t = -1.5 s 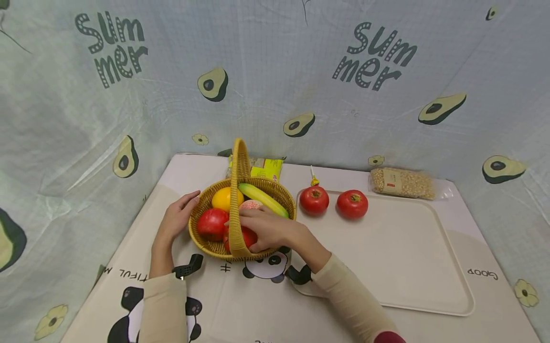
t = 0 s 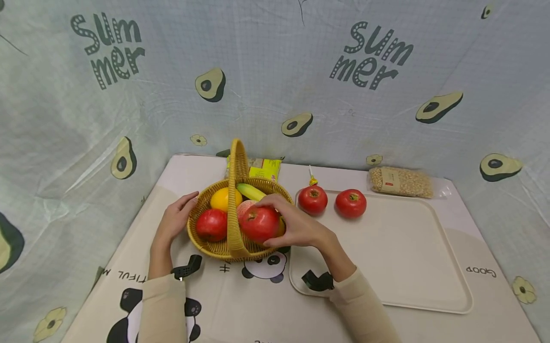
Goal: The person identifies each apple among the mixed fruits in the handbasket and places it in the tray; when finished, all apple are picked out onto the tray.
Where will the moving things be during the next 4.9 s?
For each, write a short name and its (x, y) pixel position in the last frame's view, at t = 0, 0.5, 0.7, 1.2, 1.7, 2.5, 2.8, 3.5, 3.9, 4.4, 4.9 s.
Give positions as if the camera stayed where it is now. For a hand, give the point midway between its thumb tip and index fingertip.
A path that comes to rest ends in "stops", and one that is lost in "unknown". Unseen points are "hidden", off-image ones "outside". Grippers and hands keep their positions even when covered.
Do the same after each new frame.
red pomegranate-like apple: (260, 223) (284, 224) (294, 217) (321, 201) (358, 192) (393, 201) (389, 204) stops
right hand: (256, 225) (278, 225) (288, 219) (316, 201) (353, 188) (389, 198) (384, 203) (381, 204) (383, 201) (388, 192) (377, 184)

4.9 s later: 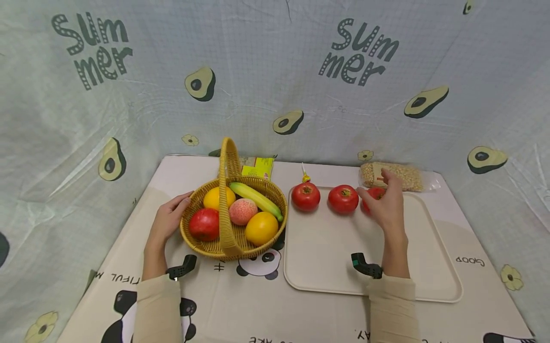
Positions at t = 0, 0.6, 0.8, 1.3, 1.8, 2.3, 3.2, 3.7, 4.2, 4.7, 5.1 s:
right hand: (368, 179) (338, 172) (327, 170) (294, 172) (271, 180) (244, 194) (208, 212) (197, 220) (197, 225) (200, 230) (203, 233)

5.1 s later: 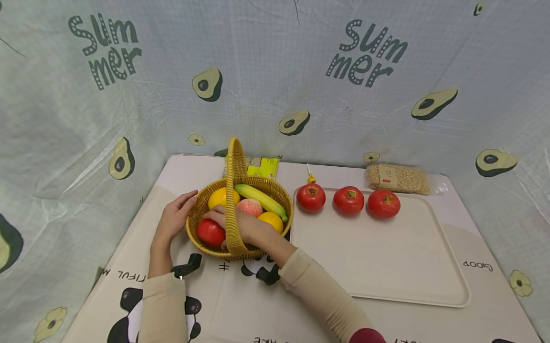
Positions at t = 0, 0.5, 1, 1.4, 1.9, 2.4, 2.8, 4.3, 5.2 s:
red pomegranate-like apple: (211, 232) (212, 233) (217, 224) (229, 219) (245, 210) (266, 210) (283, 213) (352, 191) (412, 191)
right hand: (209, 232) (210, 234) (212, 225) (219, 218) (237, 211) (260, 211) (274, 213) (346, 188) (408, 185)

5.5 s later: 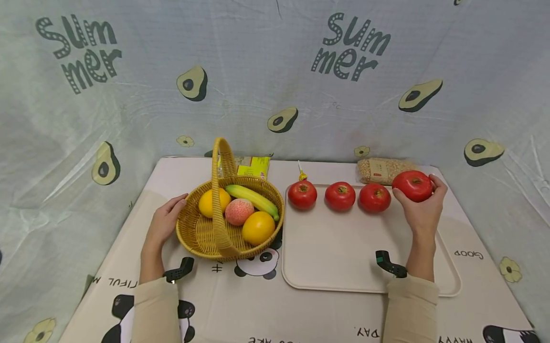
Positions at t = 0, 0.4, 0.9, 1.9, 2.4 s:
red pomegranate-like apple: (412, 188) (414, 194) (411, 200) stops
right hand: (411, 181) (413, 188) (410, 197) stops

